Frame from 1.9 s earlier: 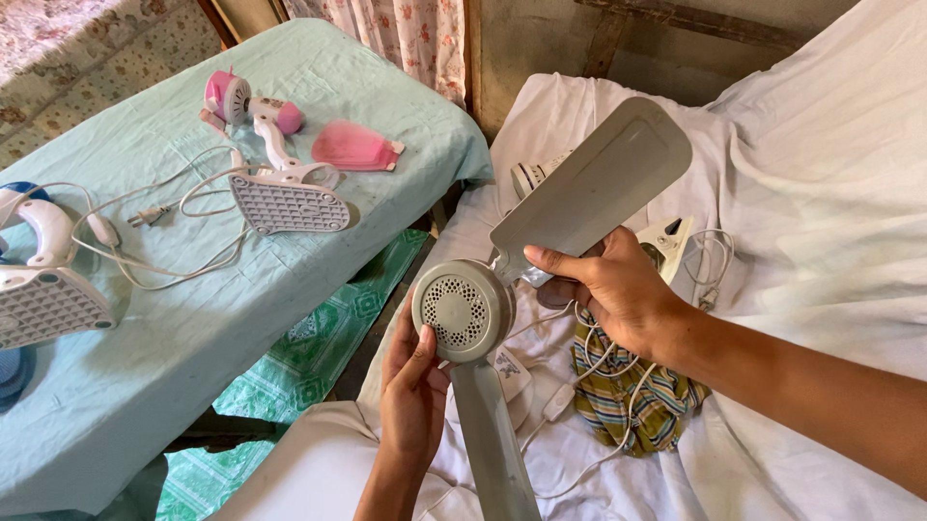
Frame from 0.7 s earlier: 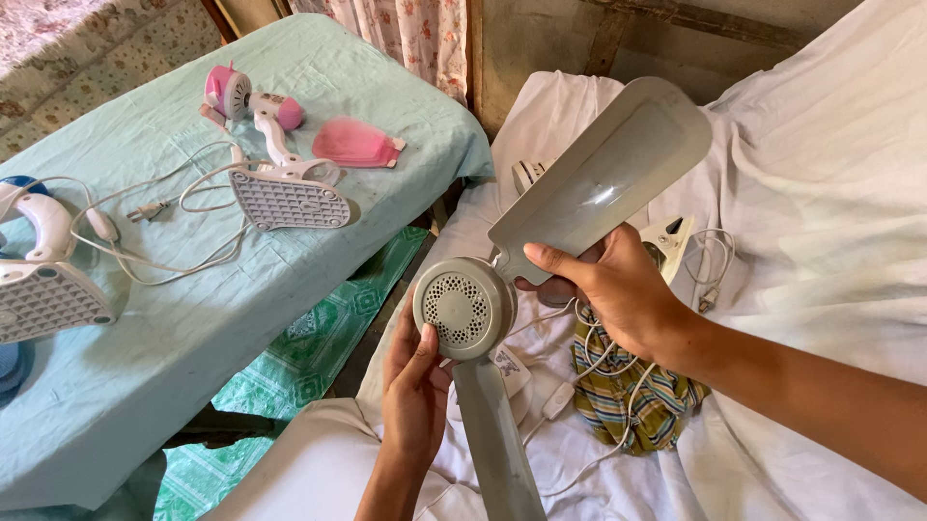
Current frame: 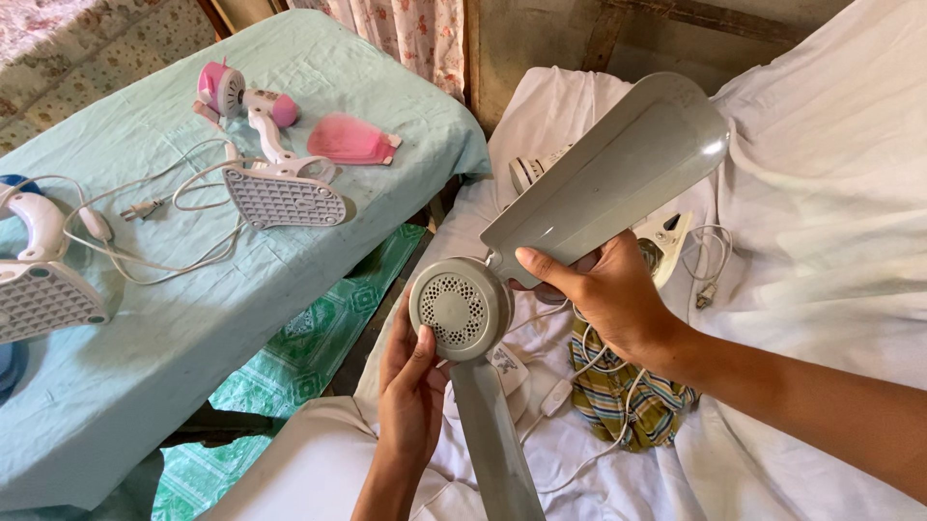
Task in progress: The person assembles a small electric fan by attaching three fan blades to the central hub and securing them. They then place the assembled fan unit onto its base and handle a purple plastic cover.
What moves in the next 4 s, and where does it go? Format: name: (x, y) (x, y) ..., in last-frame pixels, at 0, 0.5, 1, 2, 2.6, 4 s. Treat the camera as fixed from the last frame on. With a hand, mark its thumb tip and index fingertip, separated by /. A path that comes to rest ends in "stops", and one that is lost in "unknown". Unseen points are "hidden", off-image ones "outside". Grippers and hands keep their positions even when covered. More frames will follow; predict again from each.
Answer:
small fan with grey hub and white clip base: (461, 316) (463, 313) (462, 308) (473, 300) (462, 302) (473, 297)
grey fan blade: (608, 174) (598, 173) (600, 177) (598, 188) (566, 189) (619, 268)
left hand: (423, 330)/(420, 285) (428, 322)/(424, 279) (429, 320)/(422, 280) (511, 323)/(451, 243) (474, 269)/(455, 230) (480, 306)/(481, 220)
right hand: (525, 256)/(528, 239) (523, 251)/(524, 240) (522, 252)/(524, 236) (528, 250)/(530, 233) (644, 116)/(672, 78) (558, 246)/(556, 239)

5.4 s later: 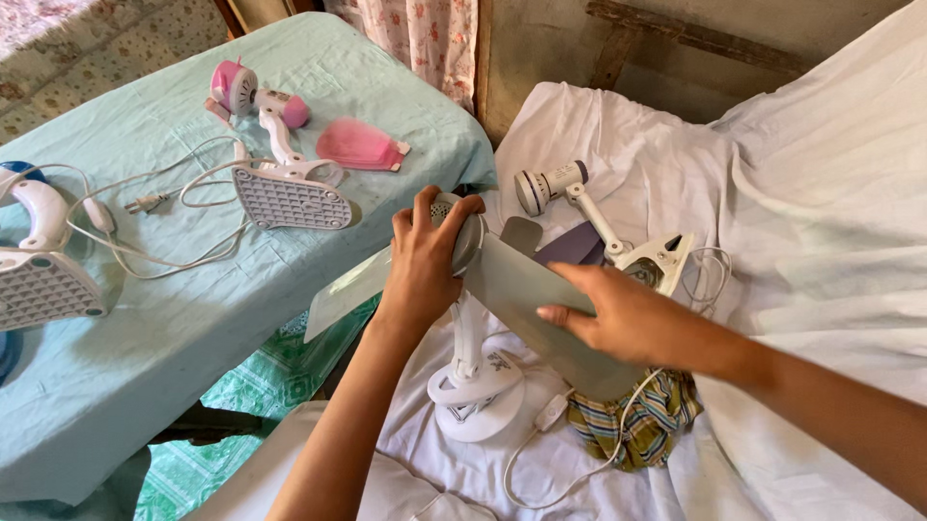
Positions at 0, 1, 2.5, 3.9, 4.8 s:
grey fan blade: (558, 318) (551, 313) (582, 269) (584, 267) (554, 299)
left hand: (453, 269)/(482, 202) (445, 280)/(470, 196) (437, 289)/(447, 188) (470, 293)/(434, 189) (458, 288)/(440, 204)
right hand: (538, 317)/(532, 287) (532, 313)/(527, 285) (576, 268)/(602, 255) (601, 264)/(616, 247) (554, 288)/(564, 270)

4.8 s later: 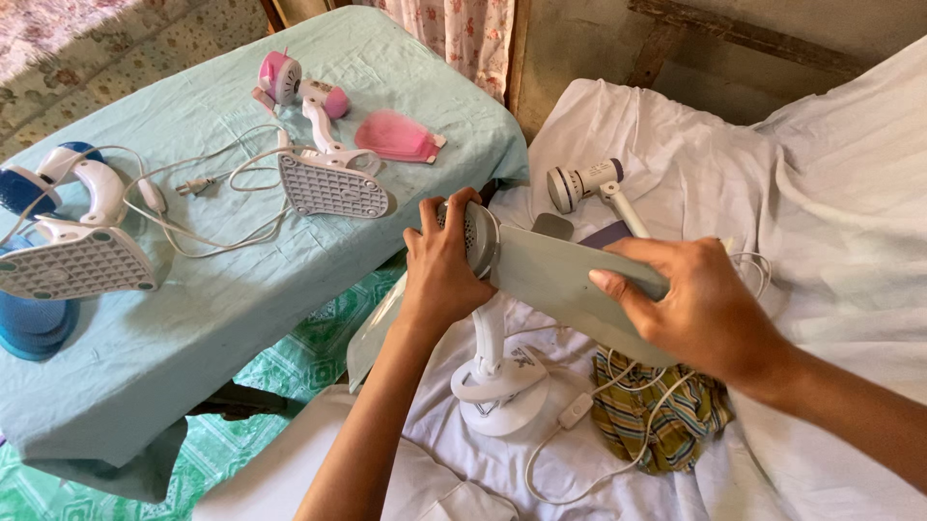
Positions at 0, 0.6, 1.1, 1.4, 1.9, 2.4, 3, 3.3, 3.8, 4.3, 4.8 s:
small fan with grey hub and white clip base: (487, 287) (484, 287) (494, 289) (500, 287) (510, 290) (517, 282) (514, 286) (510, 284) (493, 297) (496, 295) (505, 292)
grey fan blade: (591, 292) (596, 283) (624, 263) (632, 262) (645, 263) (603, 147) (597, 149) (648, 203) (623, 303) (615, 321) (579, 377)
left hand: (490, 280)/(476, 195) (492, 278)/(480, 189) (513, 283)/(487, 188) (516, 287)/(489, 186) (534, 287)/(504, 191) (562, 234)/(475, 215) (562, 243)/(478, 220) (545, 276)/(486, 206) (507, 302)/(493, 195) (497, 296)/(502, 206) (494, 297)/(536, 221)
right hand: (593, 280)/(601, 264) (599, 272)/(605, 254) (634, 235)/(644, 226) (641, 246)/(650, 237) (630, 239)/(642, 200) (552, 349)/(581, 341) (549, 339)/(596, 353) (608, 247)/(603, 243) (586, 283)/(598, 274) (577, 290)/(584, 271) (588, 352)/(581, 324)

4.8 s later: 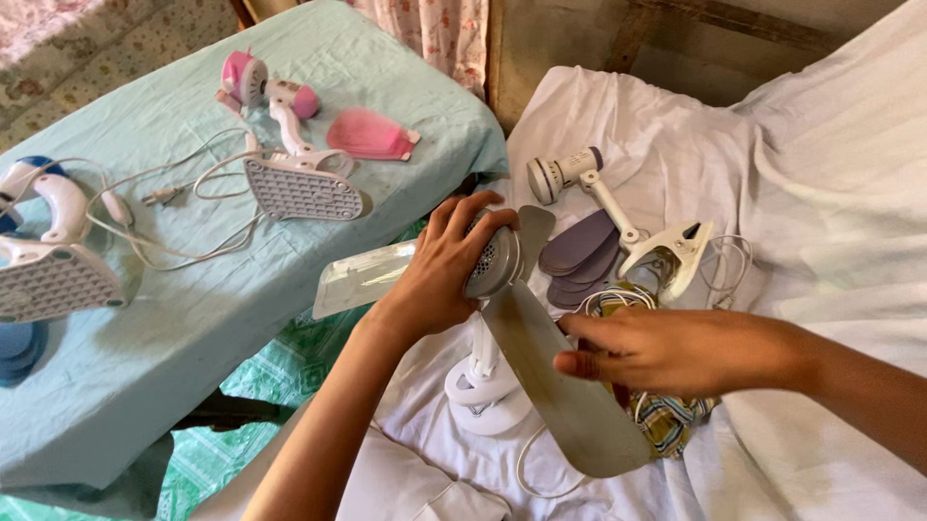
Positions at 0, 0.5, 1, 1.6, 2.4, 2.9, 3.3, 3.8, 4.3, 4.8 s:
small fan with grey hub and white clip base: (488, 297) (513, 312) (495, 300) (483, 299) (475, 308) (466, 315) (463, 308) (468, 309) (462, 302) (461, 304)
grey fan blade: (565, 382) (564, 432) (543, 440) (454, 423) hidden hidden (357, 365) stops
grey fan blade: (533, 234) (533, 234) (533, 234) (533, 234) (533, 234) (533, 234) (533, 234) (528, 229) (538, 230) (557, 240)
left hand: (478, 301)/(517, 223) (501, 317)/(563, 249) (528, 331)/(456, 243) (494, 328)/(461, 217) (449, 344)/(493, 255) (473, 326)/(458, 249) (479, 308)/(455, 242) (491, 313)/(466, 246) stops
right hand: (572, 357)/(567, 327) (548, 327)/(531, 234) (521, 330)/(514, 241) (526, 338)/(514, 245) (528, 339)/(504, 250) (610, 268)/(616, 255) (535, 271)/(522, 264) (511, 265)/(499, 259) (512, 263)/(513, 266) (513, 253)/(515, 256)

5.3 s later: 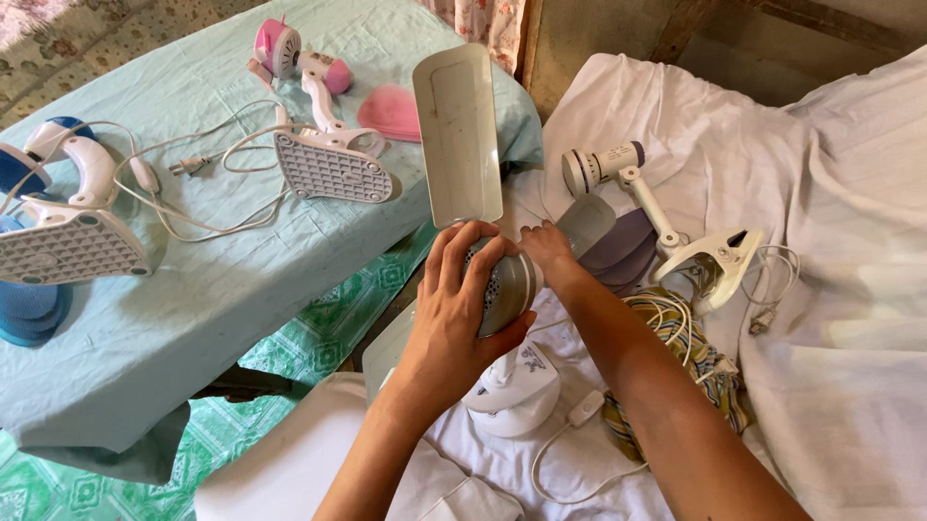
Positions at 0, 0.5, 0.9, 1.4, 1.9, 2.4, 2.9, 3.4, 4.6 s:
small fan with grey hub and white clip base: (498, 304) (498, 306) (497, 304) (501, 305) (500, 305) (495, 308) (518, 312) (546, 306) (560, 303)
grey fan blade: (384, 355) (384, 353) (383, 355) (383, 356) (382, 357) (382, 366) (395, 385) (482, 444) (483, 428)
grey fan blade: (582, 227) (576, 232) (578, 234) (577, 241) (578, 242) (608, 249) hidden hidden hidden
left hand: (529, 322)/(509, 245) (529, 320)/(508, 244) (528, 321)/(510, 245) (530, 322)/(511, 246) (531, 323)/(511, 247) (528, 322)/(512, 250) (535, 343)/(540, 235) (568, 338)/(555, 235) (569, 330)/(579, 228)
right hand: (530, 253)/(527, 246) (530, 273)/(519, 247) (529, 281)/(521, 252) (522, 283)/(518, 261) (506, 292)/(496, 266) (534, 260)/(540, 246) (599, 250)/(600, 229) (615, 281)/(618, 262) (617, 287)/(619, 260)

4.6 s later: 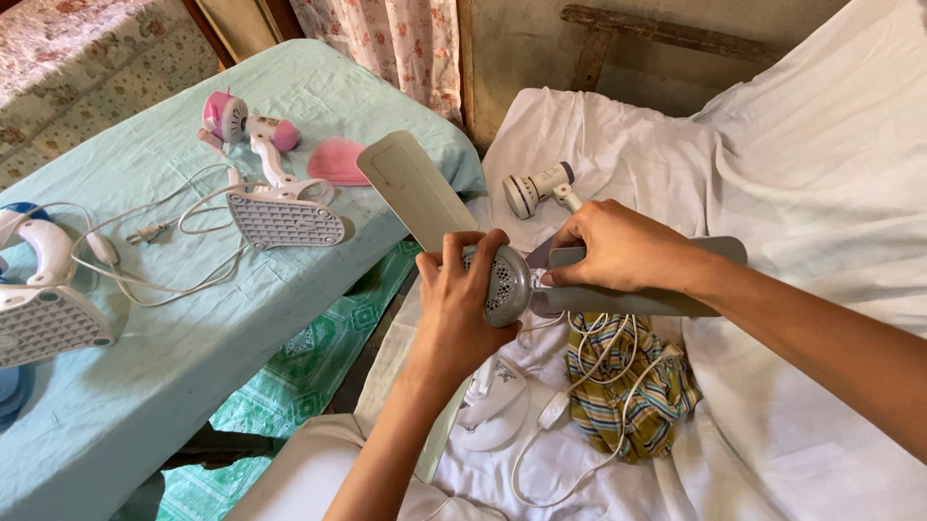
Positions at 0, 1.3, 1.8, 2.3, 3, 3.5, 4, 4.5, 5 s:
small fan with grey hub and white clip base: (497, 304) (500, 297) (488, 290) (489, 293) (502, 292) (493, 296) (487, 296) (485, 297) (476, 294)
grey fan blade: (439, 427) hidden (422, 392) (421, 394) (420, 387) (419, 382) (403, 368) (387, 355) (381, 357)
grey fan blade: (640, 278) (643, 296) (611, 302) (620, 310) (644, 292) (638, 300) (619, 285) (610, 281) (583, 267)
left hand: (510, 328)/(502, 235) (501, 320)/(515, 236) (499, 309)/(490, 221) (502, 304)/(494, 217) (492, 310)/(513, 226) (514, 256)/(517, 216) (521, 261)/(512, 246) (519, 261)/(509, 248) (506, 250)/(494, 238)
right hand: (545, 283)/(547, 260) (543, 285)/(537, 265) (529, 272)/(539, 262) (528, 269)/(543, 263) (545, 278)/(550, 255) (557, 287)/(554, 267) (549, 270)/(561, 250) (550, 282)/(543, 251) (544, 268)/(554, 256)

